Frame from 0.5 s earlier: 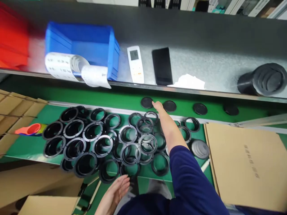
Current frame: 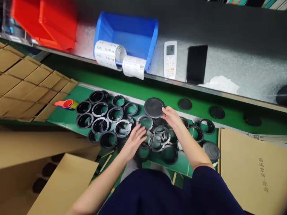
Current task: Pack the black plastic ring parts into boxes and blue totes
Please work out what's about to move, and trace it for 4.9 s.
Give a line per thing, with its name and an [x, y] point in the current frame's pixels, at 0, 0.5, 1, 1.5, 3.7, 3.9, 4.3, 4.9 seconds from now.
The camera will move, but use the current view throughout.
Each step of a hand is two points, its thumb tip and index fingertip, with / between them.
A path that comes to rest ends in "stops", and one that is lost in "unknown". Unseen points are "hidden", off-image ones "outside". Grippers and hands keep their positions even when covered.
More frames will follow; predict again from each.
black round louvered vent: [154, 107] [165, 151] [172, 170] [175, 174] [214, 131] stops
black round louvered vent: [185, 104] [185, 104] [185, 104] [185, 104] [177, 100] [172, 108] [162, 142] [166, 160]
left hand: [141, 137]/[141, 127] [155, 145]/[159, 129] [154, 151]/[174, 151] [156, 156]/[181, 158] [144, 151]/[148, 149] [151, 141]/[154, 138] [149, 133]/[161, 130] [152, 147]/[165, 148]
right hand: [162, 108]/[166, 113] [168, 153]/[173, 131] [181, 165]/[172, 154] [198, 177]/[176, 163] [177, 97]/[178, 101] [177, 107]/[180, 113] [174, 145]/[174, 142] [175, 161]/[167, 151]

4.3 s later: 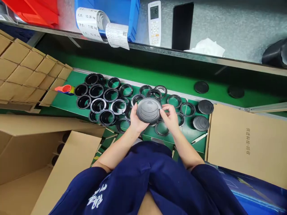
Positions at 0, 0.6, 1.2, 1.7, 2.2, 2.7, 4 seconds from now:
black round louvered vent: [200, 123] [200, 123] [200, 123] [200, 123] [200, 123] [200, 123] [83, 148]
black round louvered vent: [149, 110] [151, 121] [155, 126] [157, 128] [186, 106] [189, 104] hidden
left hand: [137, 103]/[149, 101] [139, 113]/[151, 113] [144, 115]/[159, 116] [155, 120]/[163, 120] [151, 124]/[155, 124] [162, 124]/[163, 124] [104, 150]/[71, 143]
right hand: [160, 111]/[161, 112] [158, 122]/[153, 117] [174, 123]/[159, 118] [150, 145]/[155, 120] [178, 108]/[190, 100] [183, 102]/[187, 96] unknown

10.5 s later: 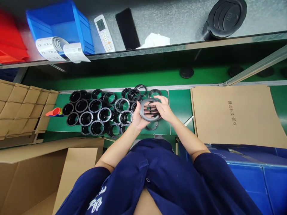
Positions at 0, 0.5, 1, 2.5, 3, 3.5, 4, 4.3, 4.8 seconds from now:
black round louvered vent: [151, 110] [151, 116] [146, 132] [154, 128] [157, 127] stops
black round louvered vent: [187, 72] [187, 72] [187, 72] [187, 72] [177, 73] [139, 106] [147, 118] [149, 119] [151, 122]
left hand: [138, 101]/[153, 102] [138, 106]/[154, 107] [142, 123]/[149, 126] [143, 127]/[150, 129] [138, 133]/[141, 135] [132, 103]/[139, 100] [131, 110]/[148, 109] [133, 110]/[152, 109] [143, 117]/[155, 118]
right hand: [156, 105]/[149, 106] [168, 105]/[154, 108] [145, 142]/[146, 130] [151, 121]/[152, 112] [182, 70]/[177, 74] [145, 109]/[147, 115] [150, 114]/[146, 114] [163, 109]/[151, 111] [149, 130]/[150, 111]

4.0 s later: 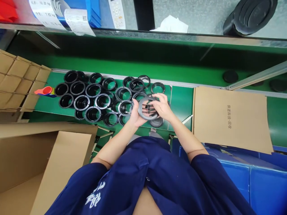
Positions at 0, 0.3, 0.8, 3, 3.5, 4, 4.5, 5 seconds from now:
black round louvered vent: [149, 109] [151, 110] [151, 115] [172, 104] stops
black round louvered vent: [230, 76] [230, 76] [230, 76] [200, 72] [145, 91] [144, 103] [146, 104] [146, 104]
left hand: [134, 98]/[151, 100] [136, 99]/[155, 101] [144, 108]/[155, 111] [150, 115]/[152, 113] [135, 87]/[145, 87] [132, 93]/[147, 94] [134, 93]/[149, 95] [135, 95]/[149, 97]
right hand: [154, 105]/[148, 105] [168, 102]/[155, 102] [148, 122]/[151, 104] [201, 69]/[201, 73] [148, 104]/[144, 105] [153, 94]/[144, 97] [167, 93]/[152, 92] [155, 104]/[148, 97]

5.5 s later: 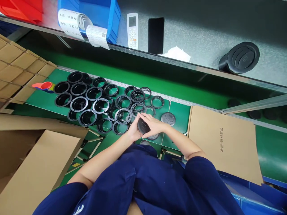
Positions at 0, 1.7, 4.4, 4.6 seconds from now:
black round louvered vent: [143, 125] outside hidden hidden
left hand: [140, 114]/[149, 117] [3, 179]/outside [84, 145]/[90, 140] [88, 151]/[96, 144]

